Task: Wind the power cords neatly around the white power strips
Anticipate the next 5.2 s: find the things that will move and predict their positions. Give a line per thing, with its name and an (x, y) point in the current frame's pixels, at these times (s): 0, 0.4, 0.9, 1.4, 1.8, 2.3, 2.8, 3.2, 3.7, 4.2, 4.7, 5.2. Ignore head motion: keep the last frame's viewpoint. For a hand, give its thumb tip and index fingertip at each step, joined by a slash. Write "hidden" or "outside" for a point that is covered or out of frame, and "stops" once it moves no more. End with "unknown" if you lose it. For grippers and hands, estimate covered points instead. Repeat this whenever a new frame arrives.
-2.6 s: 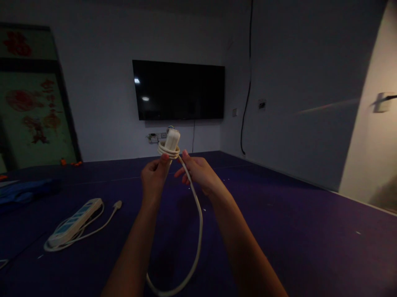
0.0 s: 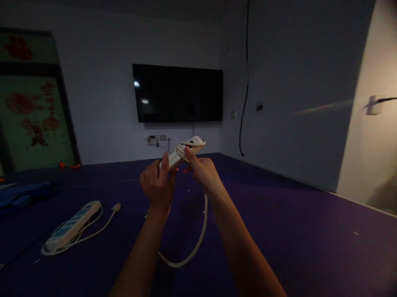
white Philips power strip with cord: (181, 154) (182, 157) (178, 162) (176, 158) (182, 155) (185, 156) (178, 165) (174, 167) (156, 163) (156, 159) (168, 156) (189, 155)
left hand: (177, 168)/(166, 155) (178, 161)/(176, 160) (176, 171)/(176, 171) (176, 168)/(172, 163) (183, 171)/(172, 161) (187, 174)/(170, 156) (175, 161)/(175, 160) (178, 159)/(175, 170) (159, 155)/(157, 165) (166, 158)/(157, 164) (171, 163)/(169, 156) (194, 173)/(193, 160)
right hand: (186, 149)/(181, 166) (193, 145)/(186, 163) (190, 145)/(182, 164) (201, 141)/(183, 167) (200, 141)/(183, 162) (188, 149)/(186, 165) (180, 155)/(180, 167) (175, 157)/(177, 169) (183, 156)/(180, 172) (172, 170)/(176, 183) (169, 166)/(180, 177) (180, 157)/(189, 167)

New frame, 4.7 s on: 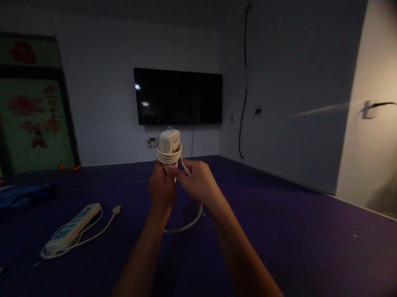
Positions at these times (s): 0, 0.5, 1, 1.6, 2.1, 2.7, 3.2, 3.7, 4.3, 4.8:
white Philips power strip with cord: (169, 158) (189, 157) (183, 155) (176, 155) (168, 153) (172, 154) (182, 153) (179, 162) (169, 162) (161, 161)
left hand: (171, 165)/(169, 159) (194, 175)/(193, 162) (189, 173)/(177, 158) (179, 172)/(168, 159) (172, 167)/(159, 156) (174, 168)/(158, 155) (179, 171)/(172, 159) (168, 154)/(178, 163) (160, 149)/(173, 164) (148, 149)/(171, 167)
right hand: (169, 168)/(180, 179) (181, 160)/(189, 169) (189, 152)/(193, 169) (191, 152)/(182, 171) (190, 153)/(186, 169) (186, 147)/(184, 172) (182, 153)/(183, 163) (184, 151)/(190, 167) (185, 149)/(178, 168) (194, 151)/(178, 157)

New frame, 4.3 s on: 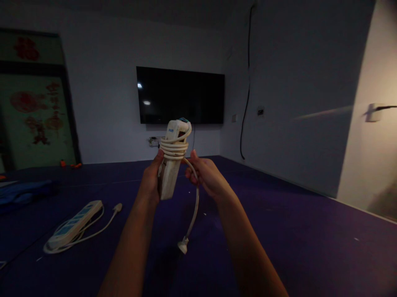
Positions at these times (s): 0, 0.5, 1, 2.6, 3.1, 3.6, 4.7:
white Philips power strip with cord: (172, 161) (164, 160) (167, 159) (175, 166) (163, 159) (165, 158) (178, 161)
left hand: (163, 148)/(176, 164) (151, 148)/(174, 166) unknown
right hand: (188, 148)/(180, 167) (197, 150)/(181, 157) (183, 157)/(173, 168) (174, 160)/(175, 173) (187, 160)/(176, 169) (185, 162)/(180, 166) (181, 155)/(186, 172)

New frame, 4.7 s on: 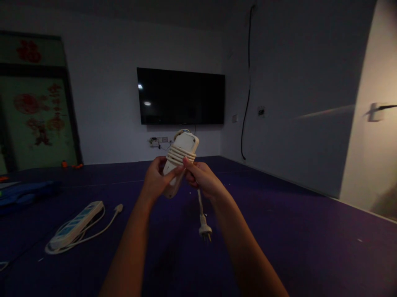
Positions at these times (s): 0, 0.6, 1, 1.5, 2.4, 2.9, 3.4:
white Philips power strip with cord: (179, 162) (183, 165) (170, 161) (173, 159) (193, 158) (190, 166) (175, 162)
left hand: (182, 165)/(172, 161) (176, 155)/(178, 169) (163, 152)/(165, 169) (169, 158)/(168, 163) (190, 169)/(185, 162) (190, 163)/(190, 168) (176, 159)/(171, 161)
right hand: (182, 155)/(188, 173) (189, 155)/(194, 175) (194, 155)/(187, 168) (181, 161)/(188, 175) (186, 160)/(189, 167) (192, 167)/(191, 171) (191, 158)/(189, 177)

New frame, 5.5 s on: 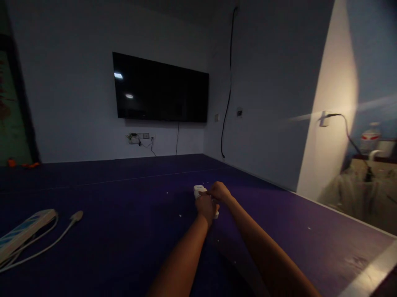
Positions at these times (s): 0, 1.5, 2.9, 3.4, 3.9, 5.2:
right hand: (207, 192)/(211, 196) (212, 197)/(208, 193) (203, 207)/(206, 199) (207, 206)/(205, 195) (205, 206)/(206, 197) (203, 196)/(208, 188)

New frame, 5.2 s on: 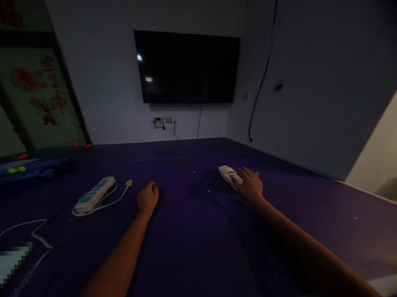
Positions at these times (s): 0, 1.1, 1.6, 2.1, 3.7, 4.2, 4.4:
white power strip with blue sockets and cord: (96, 194) (96, 194) (101, 174) (109, 144) (159, 183) (163, 192) (163, 192)
left hand: (154, 188)/(154, 186) (108, 185)/(83, 187) unknown
right hand: (232, 177)/(237, 171) (221, 129)/(211, 135) (219, 125)/(212, 135) (201, 130)/(195, 140) (221, 140)/(221, 127) (211, 137)/(209, 127) (208, 139)/(204, 129)

